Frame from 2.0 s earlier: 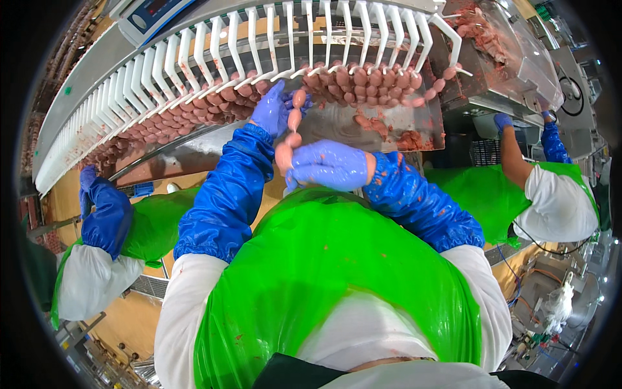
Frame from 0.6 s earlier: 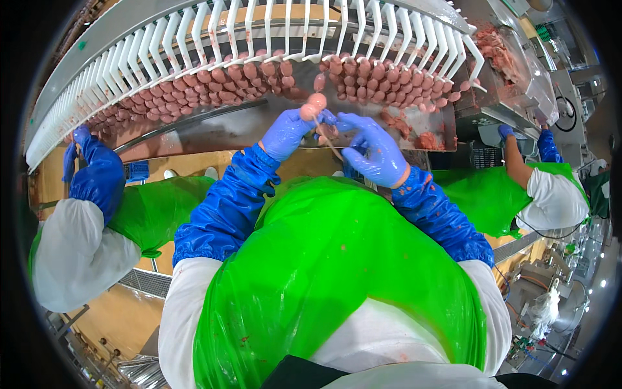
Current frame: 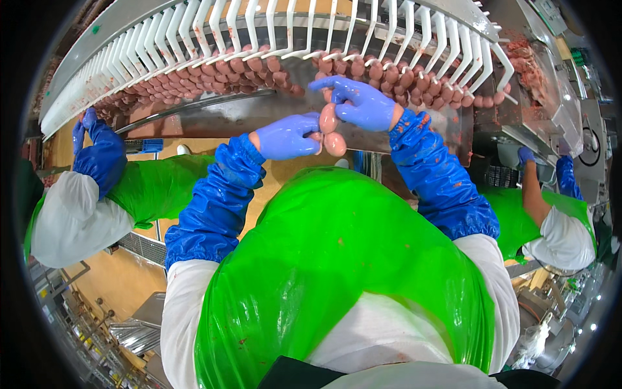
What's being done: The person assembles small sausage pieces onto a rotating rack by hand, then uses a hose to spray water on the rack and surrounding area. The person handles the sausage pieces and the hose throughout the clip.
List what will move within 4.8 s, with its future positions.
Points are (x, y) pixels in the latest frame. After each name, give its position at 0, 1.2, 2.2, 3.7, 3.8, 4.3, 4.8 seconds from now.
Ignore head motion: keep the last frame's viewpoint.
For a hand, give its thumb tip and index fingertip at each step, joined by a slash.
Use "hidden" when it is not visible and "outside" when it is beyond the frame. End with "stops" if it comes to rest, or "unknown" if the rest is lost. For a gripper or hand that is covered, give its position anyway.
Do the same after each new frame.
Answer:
short string of pink sausage links: (329, 124) (303, 117) (306, 98) outside hidden outside hidden
long chain of pink sausage links: (394, 82) (394, 82) (394, 82) (372, 89) (365, 85) (351, 84) (346, 76)
left hand: (318, 140)/(326, 134) (288, 109)/(285, 94) (294, 80)/(300, 88) (308, 91)/(306, 78) (312, 85)/(310, 76) (296, 115)/(299, 116) (282, 116)/(287, 112)
right hand: (337, 112)/(319, 84) (319, 116)/(323, 113) (308, 104)/(299, 102) unknown

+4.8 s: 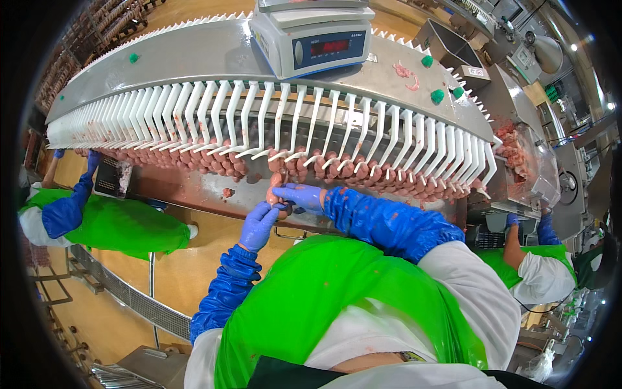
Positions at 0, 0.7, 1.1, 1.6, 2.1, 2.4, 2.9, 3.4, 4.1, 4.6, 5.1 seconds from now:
long chain of pink sausage links: (335, 173) (340, 170) (319, 173) (323, 168) (307, 170) (309, 176) (325, 171) (338, 179) (323, 176) (314, 167) (266, 169)
left hand: (276, 212)/(281, 208) (263, 151)/(267, 144) (256, 169)/(261, 170) (245, 197)/(246, 184) (257, 198)/(259, 207) (257, 204)/(265, 208) (310, 225)/(307, 217) (280, 191)/(275, 185) (290, 198)/(296, 199) (286, 220)/(294, 214) (232, 185)/(237, 177)
right hand: (273, 191)/(270, 200) (322, 212)/(316, 207) (353, 210)/(346, 203) (255, 194)/(259, 204) (292, 200)/(295, 193) (337, 210)/(337, 203) (326, 228)/(327, 228) (400, 219)/(402, 224) (304, 210)/(297, 195) (297, 204)/(287, 191) (231, 164)/(227, 145)

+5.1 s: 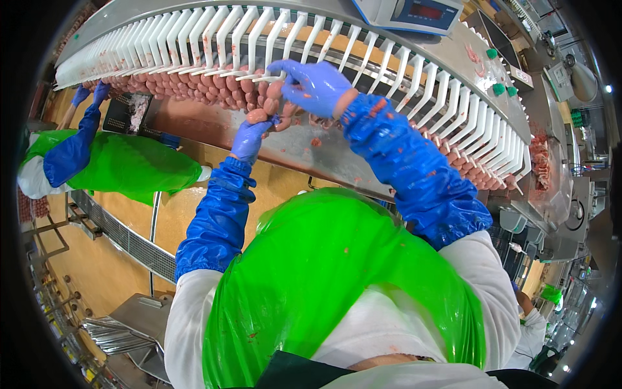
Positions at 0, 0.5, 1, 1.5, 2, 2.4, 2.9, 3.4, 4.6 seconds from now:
long chain of pink sausage links: (306, 112) (409, 140) stops
left hand: (270, 123)/(275, 115) (314, 33)/(327, 31) outside outside unknown
right hand: (285, 95)/(281, 74) (385, 141)/(380, 123) (443, 204)/(444, 195) (480, 184)/(481, 175) (495, 77)/(490, 55) (488, 26)/(468, 26) (396, 154)/(388, 162) (381, 178)/(383, 175) (472, 197)/(477, 195)

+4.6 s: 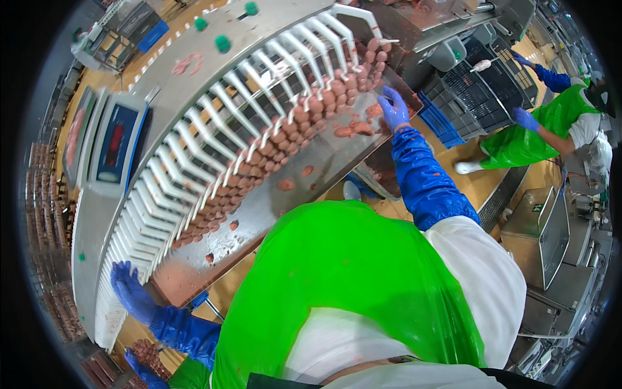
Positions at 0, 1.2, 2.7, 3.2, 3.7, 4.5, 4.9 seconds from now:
long chain of pink sausage links: (287, 136) (287, 136) (327, 108) (290, 130) (268, 162) (304, 122) (298, 128)
left hand: (118, 282)/(114, 265) (382, 133)/(364, 127) (367, 118)/(371, 125) (371, 110)/(365, 102) (317, 105)/(329, 91) (360, 141)/(365, 128) (284, 203)/(280, 194)
right hand: (380, 98)/(385, 89) (376, 144)/(371, 141) (355, 91)/(352, 89) (369, 101)/(373, 98) (359, 123)/(357, 117) (363, 114)/(356, 117) (381, 118)/(389, 105)

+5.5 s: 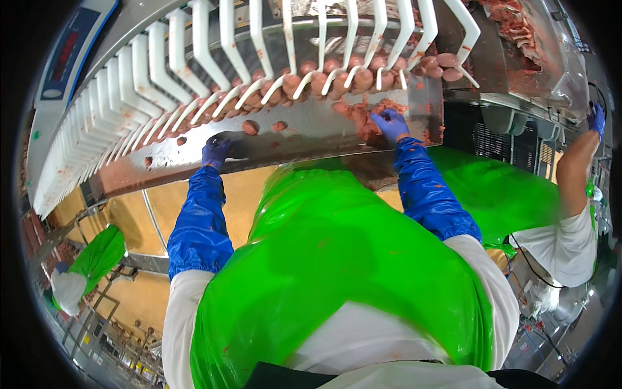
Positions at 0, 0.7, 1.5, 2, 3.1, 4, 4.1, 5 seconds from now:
lump of pink sausage meat scraps: (367, 119) (357, 146) hidden hidden (335, 132) (341, 136) (337, 137) (370, 123)
left hand: (231, 140)/(224, 136) (254, 139)/(252, 126) (277, 129)/(277, 118) (195, 137)/(182, 129) (271, 154)/(267, 134) (337, 140)/(339, 117) (332, 136)/(325, 118) (349, 100)/(372, 117)
right hand: (378, 114)/(389, 111) (406, 90)/(408, 92) (323, 128)/(326, 126) (374, 109)/(382, 106) (344, 123)/(354, 116) (351, 128)/(353, 130) (348, 126)/(348, 129) (403, 141)/(392, 122)

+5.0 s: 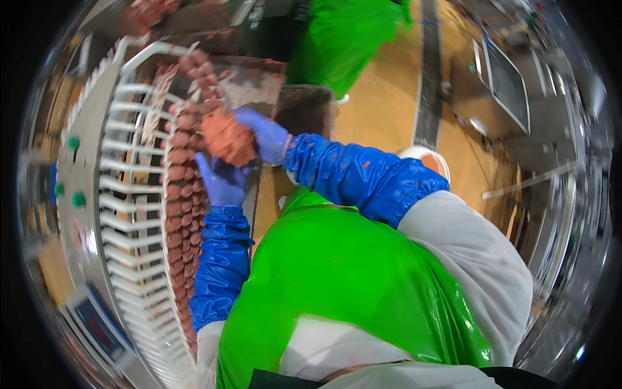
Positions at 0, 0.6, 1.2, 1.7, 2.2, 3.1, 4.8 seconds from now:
lump of pink sausage meat scraps: (228, 138) (281, 143) (332, 102) (319, 59) (380, 9) outside outside
left hand: (198, 154)/(224, 135) (256, 131)/(279, 117) (302, 86)/(335, 76) (288, 48)/(315, 35) (391, 11)/outside outside (323, 4)/outside
right hand: (238, 116)/(224, 122) (297, 147)/(291, 139) (357, 94)/(353, 86) (347, 56)/(323, 59) (398, 8)/outside outside outside

